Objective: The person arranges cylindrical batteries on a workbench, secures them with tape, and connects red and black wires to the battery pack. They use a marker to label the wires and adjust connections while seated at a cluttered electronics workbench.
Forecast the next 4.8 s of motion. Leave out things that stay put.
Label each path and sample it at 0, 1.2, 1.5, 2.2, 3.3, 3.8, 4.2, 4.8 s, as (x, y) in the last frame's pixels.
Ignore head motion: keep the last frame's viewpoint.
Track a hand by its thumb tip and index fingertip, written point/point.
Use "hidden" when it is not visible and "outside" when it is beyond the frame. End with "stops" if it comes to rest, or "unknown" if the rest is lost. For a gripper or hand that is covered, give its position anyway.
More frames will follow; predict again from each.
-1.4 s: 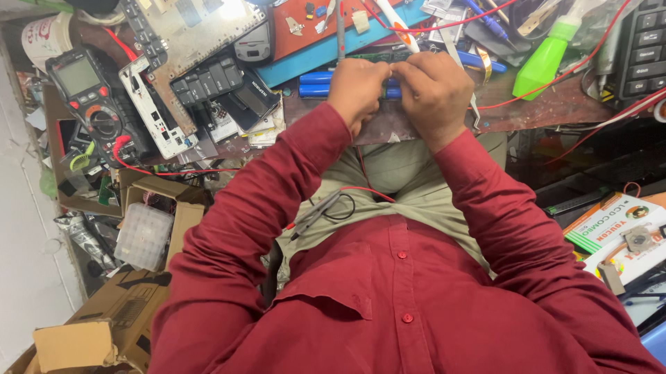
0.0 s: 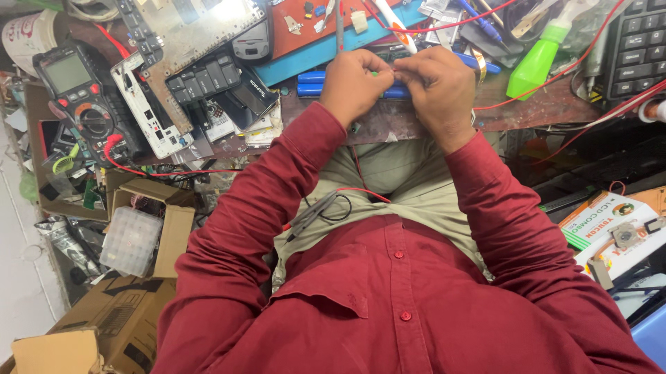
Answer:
thin red wire: (505, 103) (499, 100) (487, 99) (463, 87) (465, 87) (476, 86) (482, 90) (481, 89)
left hand: (392, 73)/(385, 74) (380, 100)/(373, 88) (386, 102)/(376, 87) (375, 106)/(376, 93) (376, 105)/(375, 94) (375, 107)/(383, 83) (376, 107)/(383, 82) (370, 111)/(375, 92)
right hand: (398, 72)/(399, 62) (413, 94)/(409, 84) (397, 93)/(411, 72) (390, 95)/(390, 66) (396, 94)/(399, 58) (399, 99)/(402, 60) (404, 97)/(405, 65) (404, 92)/(409, 63)

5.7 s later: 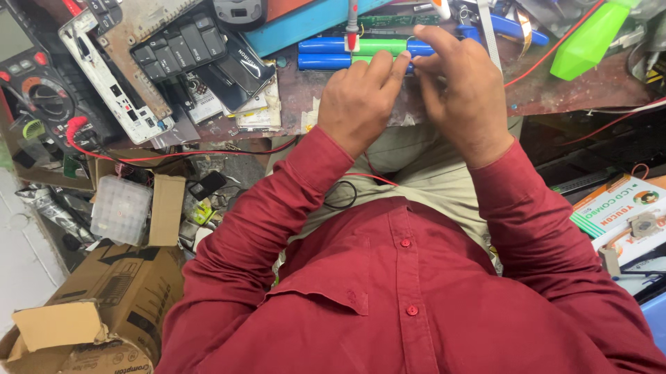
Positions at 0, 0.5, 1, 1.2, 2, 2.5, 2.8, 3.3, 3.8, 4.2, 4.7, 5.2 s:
thin red wire: (526, 73) (543, 61) (534, 70) (534, 69) (533, 67) (542, 60) (528, 70) (529, 68) (524, 71) (525, 73) (530, 73) (533, 72)
small piece of whitish tape: hidden hidden hidden outside (413, 35) (415, 44) (414, 43) (411, 42) (411, 58) (408, 60) (414, 43) (412, 49)
left hand: (389, 85)/(405, 51) (394, 80)/(401, 53) (389, 87)/(400, 49) (388, 86)/(401, 48) (389, 87)/(401, 51) (388, 87)/(402, 49) (390, 84)/(400, 51) (392, 81)/(402, 49) (394, 80)/(400, 50) (392, 83)/(399, 52) (402, 62)/(417, 44) (406, 49)/(409, 41)

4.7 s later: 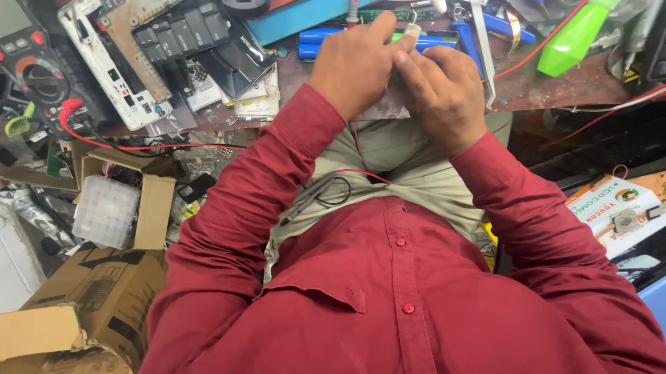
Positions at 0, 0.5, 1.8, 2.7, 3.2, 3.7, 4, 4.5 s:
thin red wire: (520, 64) (524, 62) (543, 44) (548, 44) (554, 79) stops
left hand: (398, 55)/(413, 38) (403, 43)/(405, 37) (400, 44)/(397, 42) (394, 68)/(396, 56) (391, 68)/(391, 58) (393, 78)/(396, 51) (396, 82)/(399, 52) (389, 68)/(396, 47)
right hand: (412, 80)/(399, 53) (414, 83)/(404, 66) (428, 82)/(416, 61) (433, 86)/(435, 70) unknown

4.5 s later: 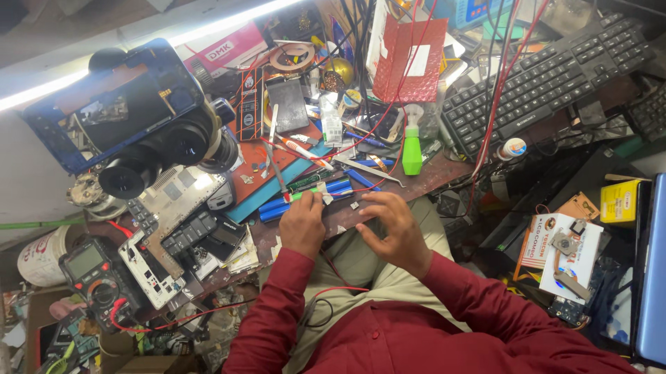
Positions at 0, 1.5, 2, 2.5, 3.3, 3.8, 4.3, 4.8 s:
thin red wire: (383, 181) (390, 170) (388, 165) (385, 166) (382, 172) (390, 169) (391, 163) (386, 180)
small piece of whitish tape: (324, 192) (324, 192) (324, 193) (331, 177) (307, 205) hidden hidden hidden
left hand: (320, 207)/(319, 195) (319, 211)/(317, 195) (319, 213)/(317, 199) (325, 211)/(316, 199) (308, 208)/(310, 207) (258, 180)/(251, 180) (270, 190)/(257, 191) (298, 212)/(290, 205)
right hand: (361, 227)/(366, 213) (360, 208)/(357, 196) (335, 203)/(333, 196) (340, 184)/(343, 181) (350, 216)/(347, 211) (351, 192)/(350, 187) (365, 188)/(365, 185) (347, 219)/(348, 218)

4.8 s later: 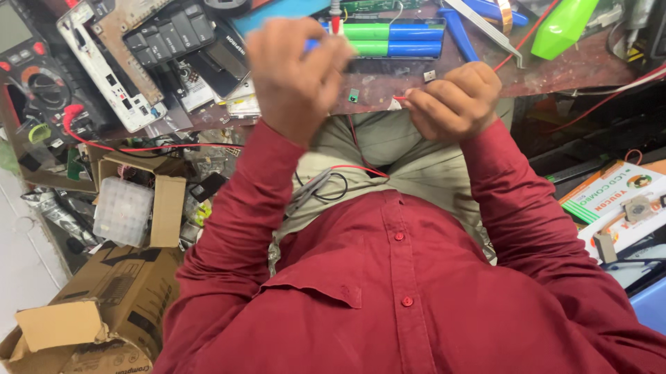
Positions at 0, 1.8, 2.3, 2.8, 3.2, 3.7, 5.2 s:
thin red wire: (512, 55) (524, 43) (524, 46) (518, 44) (509, 46) (507, 47) (506, 50)
right hand: (411, 95)/(415, 94) (428, 85)/(434, 89) (423, 87)/(432, 91) (428, 93)/(437, 92) (426, 95)/(436, 93) (426, 98)/(435, 95) (423, 97)/(430, 95)

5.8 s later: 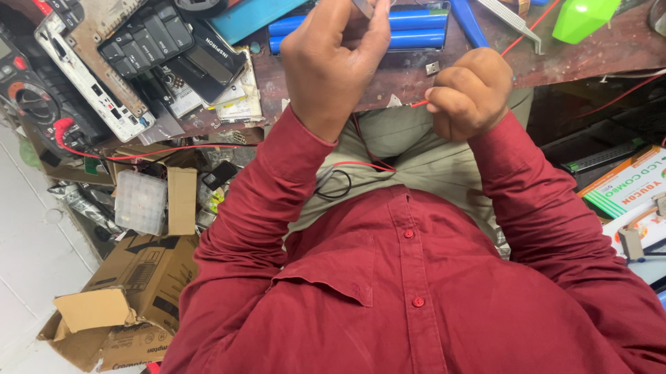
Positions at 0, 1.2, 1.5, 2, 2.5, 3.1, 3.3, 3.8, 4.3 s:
metal scalpel: (364, 7) (397, 61) (389, 101) (383, 94) (384, 102) (367, 75) (374, 85) (383, 105) (377, 105)
left hand: (386, 5)/(360, 15) (382, 54)/(398, 38) (386, 94)/(391, 81) (389, 82)/(385, 74) (389, 97)/(392, 84) (378, 82)/(372, 61) (387, 87)/(380, 72) (392, 107)/(393, 97) (387, 104)/(384, 95)
right hand: (424, 95)/(432, 91) (424, 92)/(431, 90) (423, 93)/(432, 89) (421, 84)/(428, 81) (426, 54)/(430, 50) (422, 65)/(433, 62) (423, 65)/(431, 62) (422, 66)/(431, 65) (406, 71)/(414, 52)

